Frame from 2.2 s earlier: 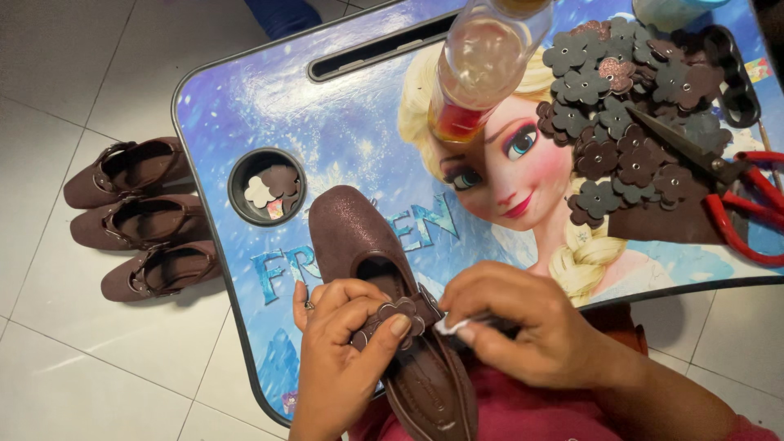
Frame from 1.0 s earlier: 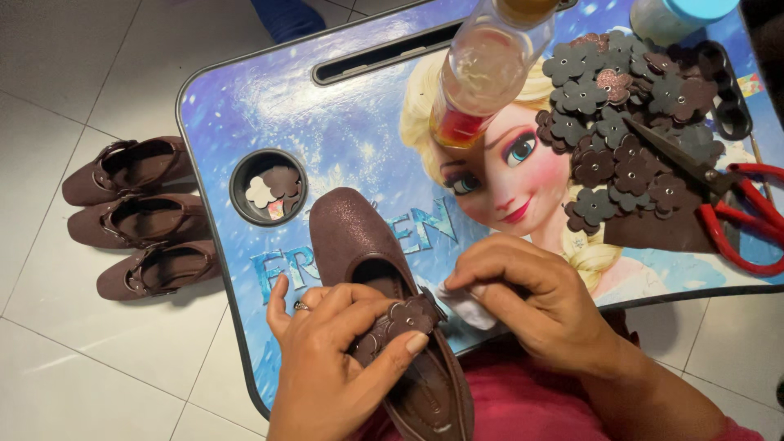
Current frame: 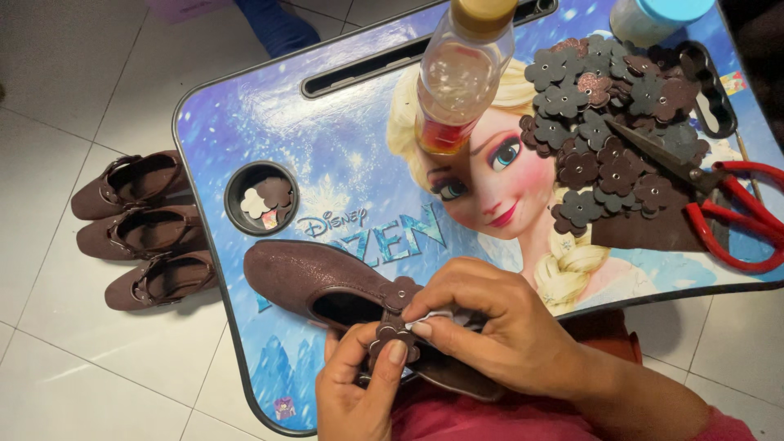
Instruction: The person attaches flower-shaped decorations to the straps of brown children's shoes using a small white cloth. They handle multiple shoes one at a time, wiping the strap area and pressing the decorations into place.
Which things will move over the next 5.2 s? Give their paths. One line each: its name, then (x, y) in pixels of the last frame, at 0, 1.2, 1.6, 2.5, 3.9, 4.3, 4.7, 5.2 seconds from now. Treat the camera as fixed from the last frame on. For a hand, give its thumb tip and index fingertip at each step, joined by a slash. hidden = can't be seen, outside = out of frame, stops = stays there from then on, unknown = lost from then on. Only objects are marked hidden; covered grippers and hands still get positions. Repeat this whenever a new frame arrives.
brown shoe with flower strap: (368, 316) (377, 311) (378, 310) (399, 297) (395, 310) stops
small white cloth: (441, 320) hidden (443, 333) (505, 359) (471, 330) (460, 343) (472, 341) (464, 333)
left hand: (402, 348)/(403, 336) (419, 345)/(417, 341) (417, 338)/(417, 340) (389, 352)/(399, 315) (410, 336)/(423, 317) (404, 334)/(418, 314) stops
right hand: (430, 329)/(418, 318) (434, 337)/(419, 326) (434, 340)/(425, 326) (503, 371)/(498, 361) (452, 328)/(453, 315) (454, 345)/(454, 330) (449, 341)/(453, 330) (450, 339)/(456, 330)

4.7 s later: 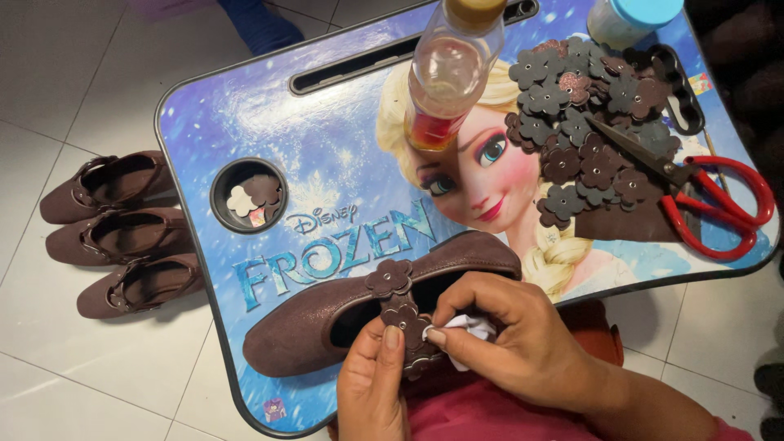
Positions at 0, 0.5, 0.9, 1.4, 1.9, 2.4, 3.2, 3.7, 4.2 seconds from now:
brown shoe with flower strap: (382, 307) (383, 306) (386, 308) (403, 325) (385, 327) (335, 269) (345, 298) (362, 333) (378, 338)
small white cloth: (463, 336) (455, 328) (461, 329) (554, 398) (549, 186) (564, 112) outside (688, 9) (580, 124)
clear plastic bottle with gold cap: (448, 72) (448, 72) (448, 72) (448, 72) (448, 72) (448, 75) (486, 65) (536, 86) (494, 146)
left hand: (395, 332)/(409, 313) (394, 330)/(408, 311) (401, 337)/(412, 319) (412, 360)/(422, 347) (395, 356)/(379, 351) (377, 313)/(337, 312) (405, 360)/(354, 340) (358, 409)/(347, 361) (361, 409)/(365, 385)
right hand: (440, 337)/(444, 325) (441, 335)/(447, 325) (442, 321)/(448, 309) (536, 391)/(536, 369) (549, 173)/(551, 135) (479, 10)/outside outside (596, 48)/(606, 32) (548, 158)/(572, 102)

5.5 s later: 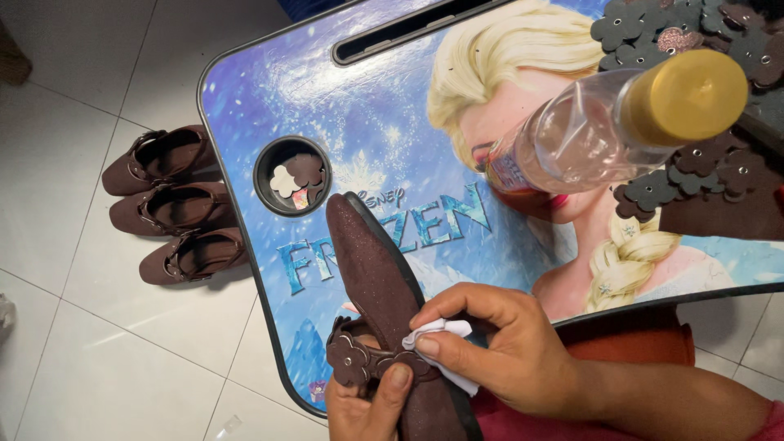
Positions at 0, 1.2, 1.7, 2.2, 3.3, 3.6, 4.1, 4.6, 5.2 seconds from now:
brown shoe with flower strap: (394, 328) (395, 326) (390, 325) (387, 325) (388, 321) (390, 322) (399, 319) (331, 318) (409, 356)
small white cloth: (441, 347) (431, 355) (432, 369) (435, 351) (430, 358) (440, 388) (452, 399) (586, 305) (503, 399)
left hand: (403, 368)/(394, 348) (400, 369)/(395, 351) (393, 364)/(386, 343) (390, 363)/(386, 340) (395, 355)/(391, 336) (391, 359)/(387, 336) (393, 362)/(351, 328) (309, 336)/(323, 335) (417, 381)/(431, 356)
right hand: (430, 346)/(421, 333) (447, 376)/(432, 353) (449, 366)/(435, 350) (435, 356)/(427, 335) (442, 383)/(435, 356) (453, 392)/(442, 376) (453, 407)/(445, 395) (600, 329)/(592, 310) (497, 407)/(482, 389)

